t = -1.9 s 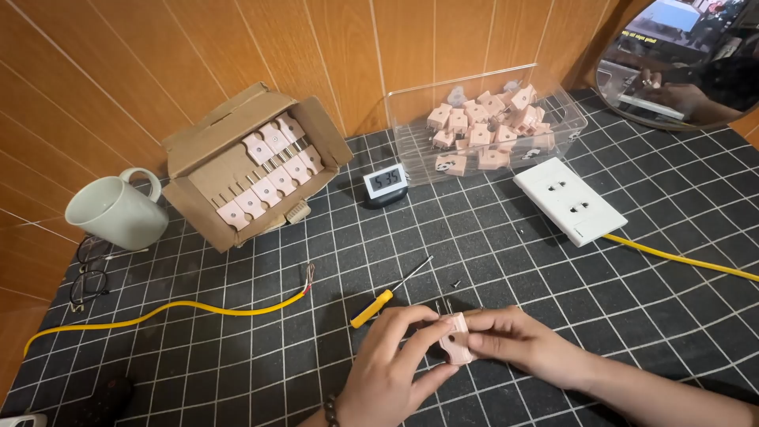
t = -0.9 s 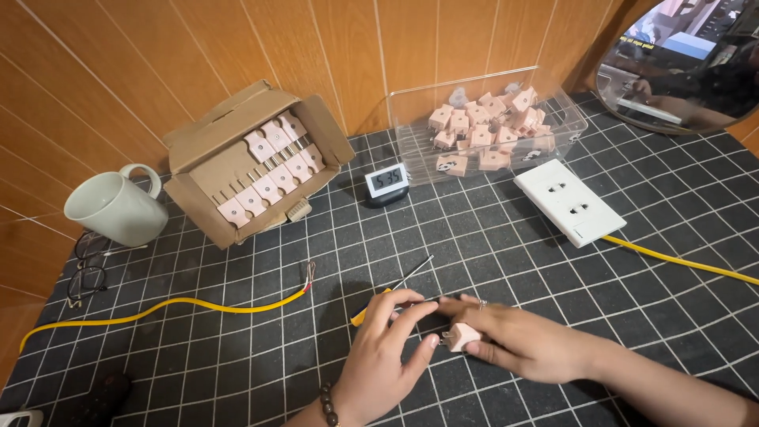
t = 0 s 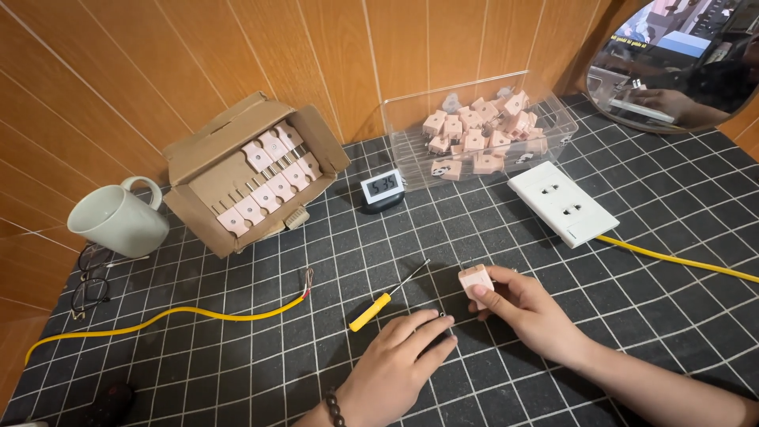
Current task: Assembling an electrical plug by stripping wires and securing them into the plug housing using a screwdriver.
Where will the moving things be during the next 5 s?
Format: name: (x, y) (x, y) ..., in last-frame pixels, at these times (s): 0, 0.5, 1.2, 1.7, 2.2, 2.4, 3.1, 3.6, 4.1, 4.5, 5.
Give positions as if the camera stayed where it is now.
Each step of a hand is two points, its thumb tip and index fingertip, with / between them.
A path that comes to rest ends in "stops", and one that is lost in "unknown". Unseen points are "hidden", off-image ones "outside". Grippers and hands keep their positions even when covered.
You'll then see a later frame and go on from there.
pink two-pin plug: (476, 282) (464, 303) (454, 303) (443, 322) (438, 333) (437, 334) (420, 320) (427, 327) (435, 337) (449, 352) (447, 346)
small metal screw: (441, 314) (441, 314) (441, 314) hidden hidden hidden hidden (453, 325) (456, 317) hidden hidden
left hand: (432, 351)/(453, 340) (428, 346)/(443, 341) (436, 345)/(434, 344) (438, 347)/(442, 335) (444, 349)/(421, 312) (443, 352)/(424, 303) (419, 328)/(408, 297) (427, 336)/(416, 304) (435, 347)/(427, 313) (451, 367)/(446, 337) (448, 356)/(444, 332)
right hand: (476, 289)/(458, 286) (462, 320)/(452, 306) (462, 329)/(444, 301) (455, 348)/(444, 329) (451, 363)/(440, 340) (451, 363)/(440, 342) (456, 338)/(440, 320) (459, 326)/(456, 319) (460, 316)/(458, 311) (456, 339)/(448, 345) (459, 336)/(446, 347)

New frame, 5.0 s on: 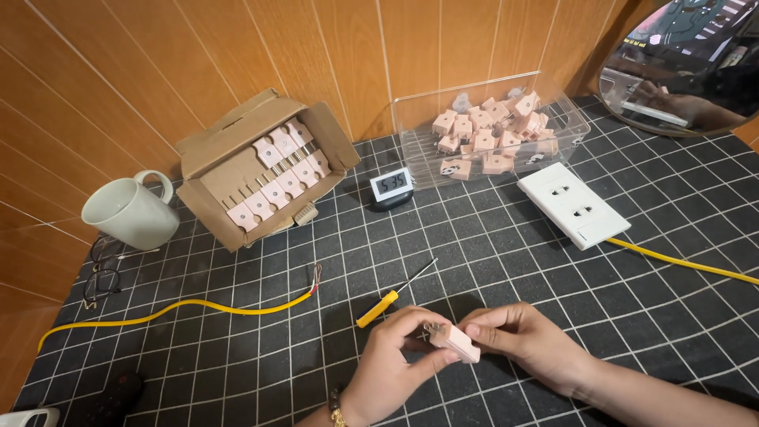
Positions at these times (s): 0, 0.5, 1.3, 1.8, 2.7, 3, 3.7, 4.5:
pink two-pin plug: (455, 343) (456, 332) (487, 275) (488, 274) (488, 279) (486, 280) (467, 308) (455, 349)
yellow-handled screwdriver: (393, 294) (393, 294) (399, 289) (409, 313) (416, 314) (415, 313) (377, 295) (401, 330)
left hand: (456, 352)/(453, 329) (445, 344)/(447, 316) (401, 309)/(396, 293) (412, 330)/(411, 312) (419, 340)/(418, 306) (415, 331)/(412, 301) (398, 304)/(406, 284) (444, 360)/(427, 334)
right hand: (467, 333)/(454, 344) (463, 359)/(452, 339) (491, 288)/(489, 286) (491, 288)/(491, 285) (489, 299)/(494, 285) (488, 298)/(493, 287) (477, 325)/(464, 314) (470, 363)/(449, 353)

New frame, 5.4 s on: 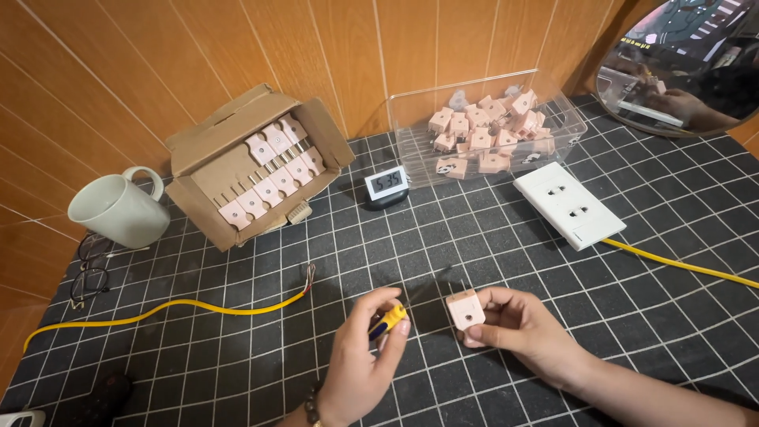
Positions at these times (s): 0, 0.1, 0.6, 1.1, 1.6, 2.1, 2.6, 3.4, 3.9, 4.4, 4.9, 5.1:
pink two-pin plug: (466, 312) (470, 303) (482, 284) (478, 285) (480, 284) (478, 285) (480, 282) (479, 284) (481, 282) stops
yellow-handled screwdriver: (397, 313) (397, 310) (411, 334) (420, 326) stops
left hand: (404, 325)/(400, 294) (400, 324)/(393, 299) (409, 340)/(404, 329) (421, 332)/(422, 329) (415, 334)/(411, 315) (415, 342)/(405, 304) (423, 338)/(428, 327) (416, 332)/(419, 326) (414, 347)/(405, 303) (403, 336)/(409, 300) (414, 336)/(415, 316) (414, 341)/(413, 313)
right hand: (468, 335)/(460, 316) (471, 326)/(464, 307) (480, 304)/(488, 296) (477, 305)/(484, 296) (478, 302)/(485, 294) (477, 304)/(483, 294) (480, 301)/(487, 292) (479, 304)/(484, 293) (479, 303)/(487, 291) (484, 302)/(494, 286) stops

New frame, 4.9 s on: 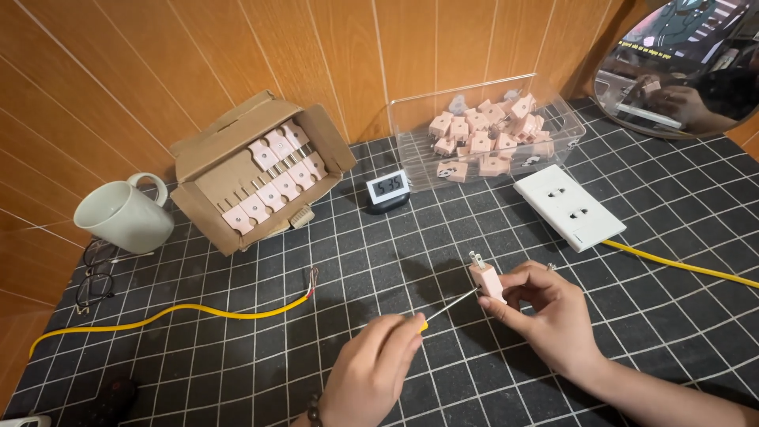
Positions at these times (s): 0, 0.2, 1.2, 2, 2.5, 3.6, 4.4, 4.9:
pink two-pin plug: (486, 281) (488, 281) (493, 263) (498, 270) (494, 278) (492, 283) (490, 285) (485, 284)
yellow-handled screwdriver: (421, 325) (419, 327) (408, 312) (422, 334) (428, 336) (424, 329) (422, 329) (417, 322)
left hand: (418, 337)/(419, 317) (419, 341)/(417, 314) (406, 326)/(401, 297) (413, 349)/(422, 322) (427, 351)/(424, 326) (431, 356)/(415, 305) (432, 352)/(418, 316) (413, 339)/(401, 295)
right hand: (484, 304)/(493, 291) (487, 304)/(496, 289) (495, 288)/(495, 271) (498, 292)/(498, 274) (492, 301)/(502, 291) (489, 301)/(497, 288) (488, 302)/(495, 289) (484, 302)/(491, 291)

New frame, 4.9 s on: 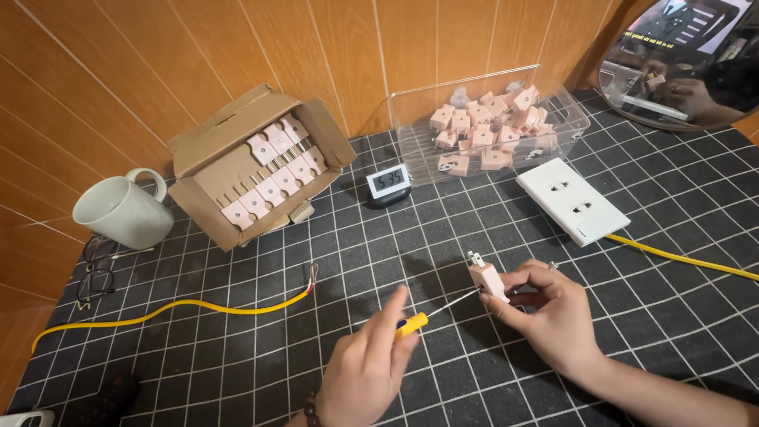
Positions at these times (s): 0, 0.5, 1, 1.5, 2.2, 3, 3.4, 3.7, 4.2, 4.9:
pink two-pin plug: (487, 281) (487, 280) (487, 280) (486, 282) (483, 285) (486, 275) (482, 290) (480, 300) (477, 298) (484, 284)
yellow-handled screwdriver: (419, 320) (422, 321) (424, 321) (422, 321) (418, 322) (410, 316) (401, 316) (406, 312) (398, 324) (408, 314)
left hand: (415, 337)/(402, 293) (419, 335)/(419, 316) (420, 330)/(432, 323) (416, 328)/(426, 328) (415, 323)/(428, 320) (415, 325)/(416, 308) (394, 306)/(390, 343) (392, 315)/(411, 308) (378, 301)/(380, 264) (396, 323)/(411, 293)
right hand: (487, 299)/(493, 287) (487, 299)/(494, 286) (486, 299)/(493, 288) (486, 302)/(494, 290) (481, 304)/(490, 295) (503, 281)/(483, 262) (496, 302)/(480, 272) (489, 307)/(469, 287) (486, 310)/(471, 282) (492, 291)/(478, 276)

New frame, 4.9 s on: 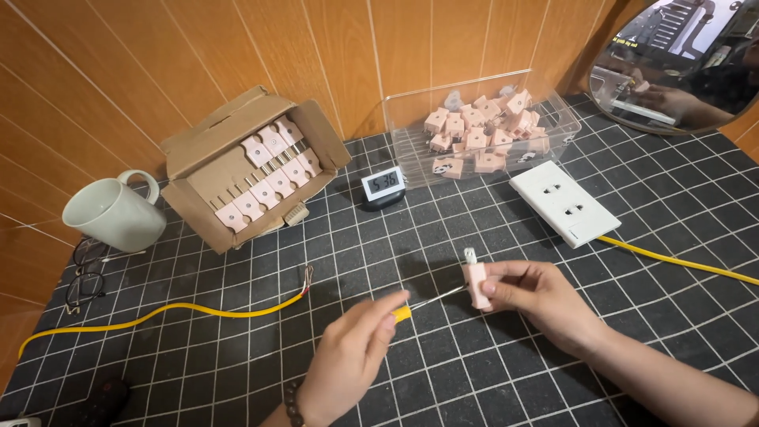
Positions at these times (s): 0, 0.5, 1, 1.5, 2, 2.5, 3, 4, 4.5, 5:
pink two-pin plug: (477, 285) (497, 276) (479, 327) (306, 177) (238, 154) (236, 157) (236, 153) (248, 151) (255, 150) (255, 150)
open cardboard box of plugs: (254, 172) (254, 172) (254, 172) (254, 172) (254, 172) (254, 172) (256, 165) (269, 160) stops
left hand: (390, 322)/(405, 293) (395, 311)/(395, 295) (457, 332)/(458, 315) (285, 180)/(293, 160) (234, 174)/(235, 164) (229, 179)/(229, 173) (253, 190)/(249, 170) (234, 144)/(238, 138) (414, 116)/(421, 143) (447, 130)/(446, 125)
right hand: (485, 291)/(471, 277) (504, 284)/(498, 255) (483, 352)/(491, 313) (467, 347)/(456, 302) (464, 351)/(453, 330) (463, 350)/(452, 334) (464, 348)/(453, 339) (467, 355)/(458, 349) stops

